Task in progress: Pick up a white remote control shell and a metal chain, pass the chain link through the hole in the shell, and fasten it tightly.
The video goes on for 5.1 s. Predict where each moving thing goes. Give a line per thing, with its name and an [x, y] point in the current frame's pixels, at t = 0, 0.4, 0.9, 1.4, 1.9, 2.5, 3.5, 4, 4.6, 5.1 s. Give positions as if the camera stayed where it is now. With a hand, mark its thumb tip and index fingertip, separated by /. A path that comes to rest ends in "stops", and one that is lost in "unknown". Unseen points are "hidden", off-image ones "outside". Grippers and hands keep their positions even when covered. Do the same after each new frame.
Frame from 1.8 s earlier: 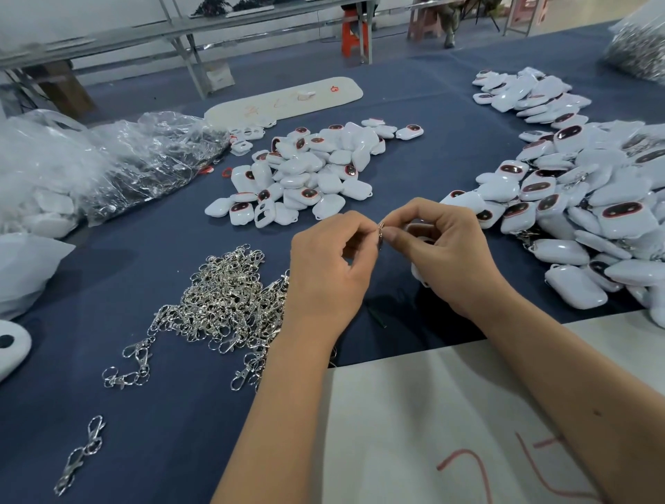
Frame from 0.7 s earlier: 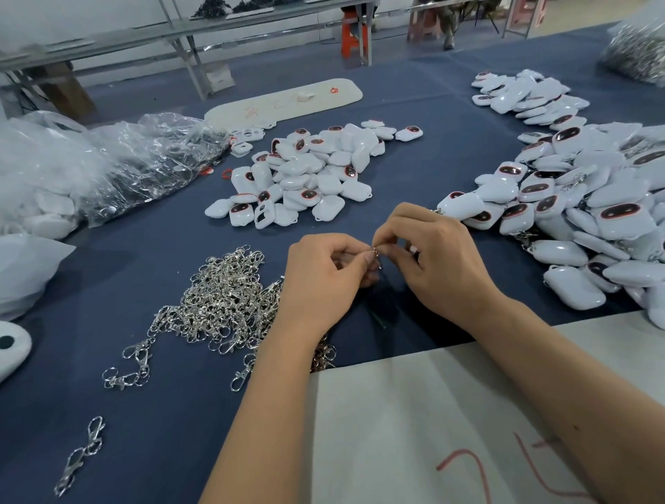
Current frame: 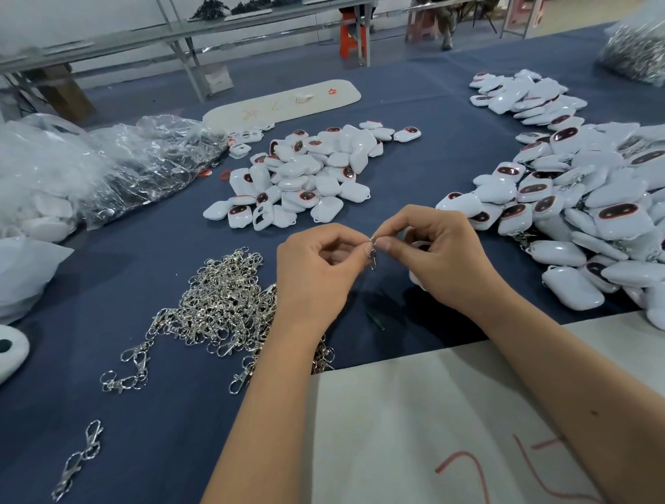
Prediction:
white remote shell with red-black face: [417, 272] [413, 278] [413, 276] [414, 274] [415, 274] [405, 278] [399, 231] stops
metal chain clasp: [372, 255] [377, 256] [372, 258] [375, 236] [374, 238] [369, 239] [383, 262] [381, 263] [380, 249] [375, 255]
left hand: [367, 249]/[371, 249] [364, 251]/[371, 254] [359, 252]/[366, 258] [370, 245]/[377, 241] [359, 235]/[369, 238] [346, 232]/[356, 235] [363, 252]/[373, 256] [355, 257]/[368, 254] [372, 243]/[376, 239] [364, 256]/[373, 257]
right hand: [379, 242]/[378, 244] [378, 247]/[381, 250] [378, 243]/[378, 249] [382, 232]/[379, 238] [380, 231]/[378, 238] [375, 229]/[374, 238] [389, 222]/[388, 223] [388, 225]/[389, 225] [397, 215]/[392, 221] [386, 221]/[389, 224]

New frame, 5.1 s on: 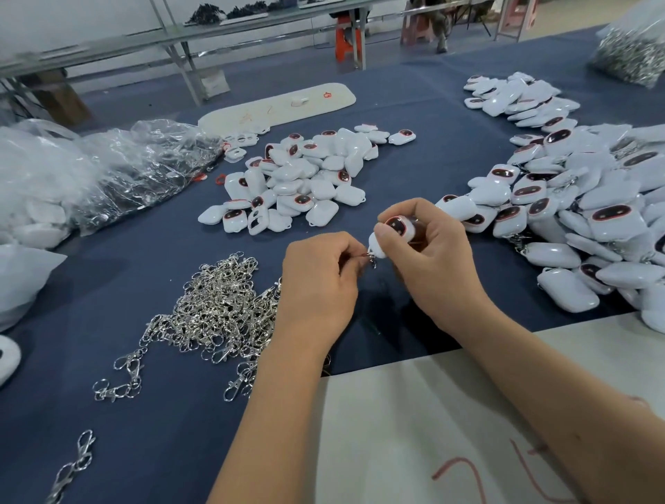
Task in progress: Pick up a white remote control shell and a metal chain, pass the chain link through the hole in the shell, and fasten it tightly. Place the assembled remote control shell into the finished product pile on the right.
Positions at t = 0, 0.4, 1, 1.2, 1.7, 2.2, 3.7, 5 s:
white remote shell with red-black face: [391, 235] [388, 228] [379, 225] [378, 231] [378, 217] [374, 228] [412, 214] [484, 209]
metal chain clasp: [371, 259] [363, 252] [352, 243] [357, 252] [361, 242] [350, 244] [386, 233] [448, 216]
white remote shell with red-black face: [322, 212] [322, 212] [322, 212] [322, 212] [322, 212] [322, 212] [322, 212] [313, 242]
left hand: [359, 260]/[368, 261] [359, 246]/[361, 248] [344, 238]/[351, 237] [338, 251]/[356, 250] [356, 233]/[362, 232] [336, 243]/[348, 247] [349, 243]/[345, 236] [297, 282]/[289, 279]
right hand: [381, 225]/[384, 228] [375, 220]/[386, 216] [378, 230]/[378, 217] [372, 237]/[373, 223] [382, 226]/[377, 206] [374, 236]/[372, 216] [405, 216]/[414, 201] [322, 246]/[327, 231]

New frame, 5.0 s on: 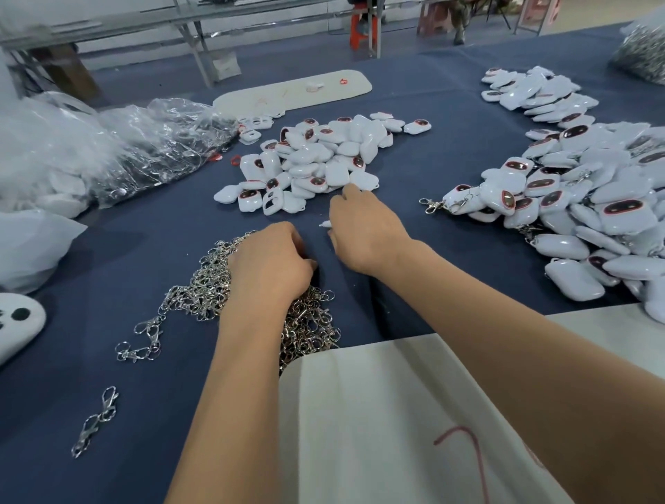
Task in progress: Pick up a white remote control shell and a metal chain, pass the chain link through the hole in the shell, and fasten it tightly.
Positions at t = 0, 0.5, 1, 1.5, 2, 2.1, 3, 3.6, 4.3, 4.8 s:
white remote shell with red-black face: [327, 222] [399, 221] [408, 236] [421, 226] [414, 231] [417, 230] [422, 223] [417, 228] [422, 223] [451, 217]
metal chain clasp: hidden [351, 231] [363, 230] [375, 231] [374, 226] [374, 225] [378, 231] [376, 238] [379, 229] [378, 259]
left hand: [309, 261]/[302, 257] [351, 236]/[347, 237] [363, 235]/[355, 221] [367, 231]/[362, 223] [361, 225]/[372, 219] [360, 225]/[370, 218] [368, 233]/[372, 235] [369, 231]/[373, 233] [376, 237]/[375, 234] [394, 273]/[391, 256]
right hand: [335, 228]/[340, 214] [390, 235]/[375, 227] [367, 245]/[376, 239] [383, 227]/[387, 231] [375, 236]/[375, 235] [379, 232]/[380, 235] [385, 225]/[388, 216] [382, 230]/[383, 233] [385, 224]/[387, 223] [428, 202]/[412, 200]

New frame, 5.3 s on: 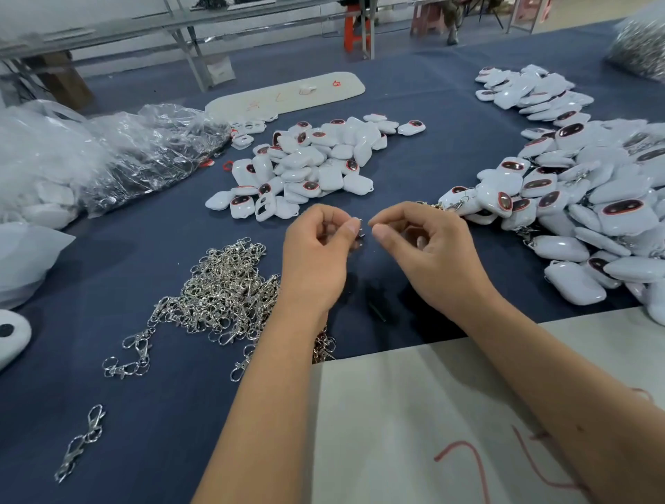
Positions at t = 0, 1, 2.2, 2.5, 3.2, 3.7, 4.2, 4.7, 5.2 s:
white remote shell with red-black face: [421, 242] [412, 247] [410, 256] hidden hidden hidden hidden hidden hidden
metal chain clasp: [359, 235] [372, 251] hidden hidden [378, 252] [376, 255] [379, 249] [382, 243] [377, 250]
left hand: [350, 223]/[352, 227] [362, 246]/[371, 252] [383, 245]/[380, 251] [367, 233]/[373, 245] [369, 235]/[378, 242] [369, 242]/[373, 248] [378, 244]/[380, 247] [373, 234]/[379, 235] [364, 244]/[373, 247]
right hand: [382, 229]/[374, 233] [375, 243]/[375, 248] [388, 247]/[384, 249] [374, 240]/[374, 244] [379, 234]/[376, 244] [378, 239]/[374, 246] [384, 238]/[379, 240] [386, 228]/[379, 239] [387, 236]/[386, 245]

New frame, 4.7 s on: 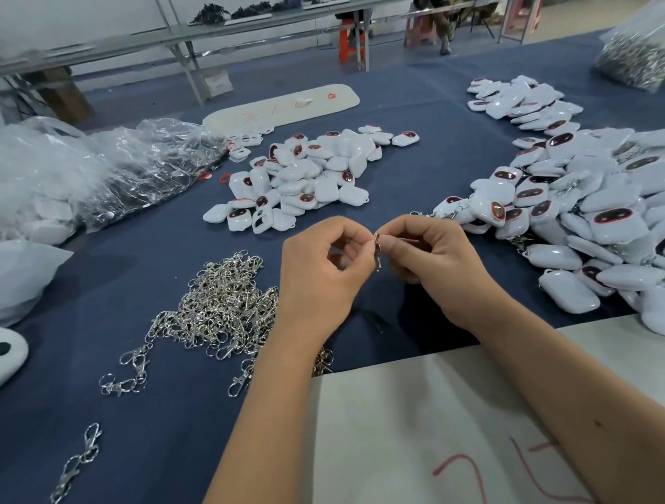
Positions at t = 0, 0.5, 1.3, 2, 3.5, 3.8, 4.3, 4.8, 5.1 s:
white remote shell with red-black face: hidden hidden hidden [399, 274] [404, 242] [400, 245] [404, 243] [397, 242] [389, 240]
metal chain clasp: [377, 255] [372, 262] [383, 235] [364, 233] [385, 273] [387, 276] [383, 256] [382, 252] [372, 254]
left hand: [368, 246]/[374, 247] [360, 256]/[368, 259] [370, 226]/[378, 232] [351, 234]/[358, 242] [373, 274]/[376, 278] [373, 275]/[376, 279] [374, 256]/[378, 261] [370, 248]/[377, 241] [362, 246]/[370, 245]
right hand: [381, 240]/[374, 251] [382, 247]/[381, 256] [391, 221]/[385, 229] [382, 230]/[386, 227] [389, 231]/[390, 244] [387, 234]/[388, 245] [393, 224]/[399, 242] [390, 214]/[395, 236] [390, 215]/[390, 233]

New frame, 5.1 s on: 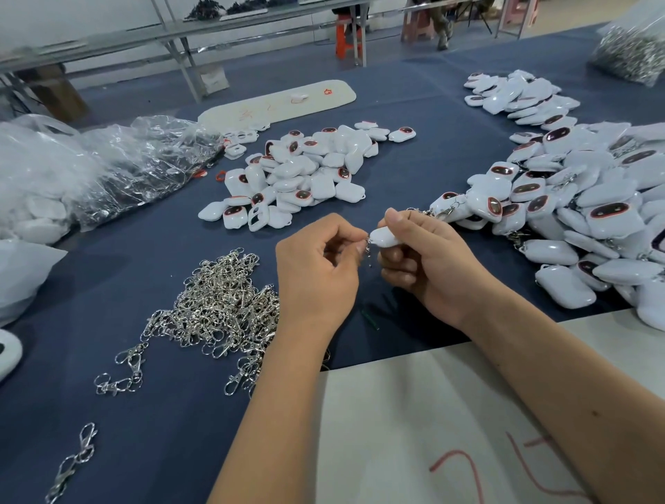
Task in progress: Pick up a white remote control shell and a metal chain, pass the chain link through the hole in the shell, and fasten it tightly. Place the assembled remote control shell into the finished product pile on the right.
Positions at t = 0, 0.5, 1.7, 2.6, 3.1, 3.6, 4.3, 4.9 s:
white remote shell with red-black face: [386, 237] [387, 228] [386, 218] [385, 225] [379, 222] [383, 225] [520, 259] [520, 259]
metal chain clasp: [368, 250] [361, 239] [362, 229] [360, 241] [351, 233] [356, 236] [421, 247] [484, 258]
left hand: [358, 243]/[366, 241] [350, 233]/[356, 225] [358, 232]/[360, 227] [357, 244]/[352, 240] [350, 232]/[353, 229] [343, 239]/[349, 242] [334, 243]/[339, 239] [270, 272]/[286, 261]
right hand: [386, 211]/[386, 230] [374, 228]/[379, 222] [382, 227]/[373, 207] [377, 227]/[370, 217] [374, 233]/[369, 213] [377, 230]/[374, 217] [432, 225]/[485, 171] [319, 241]/[298, 201]

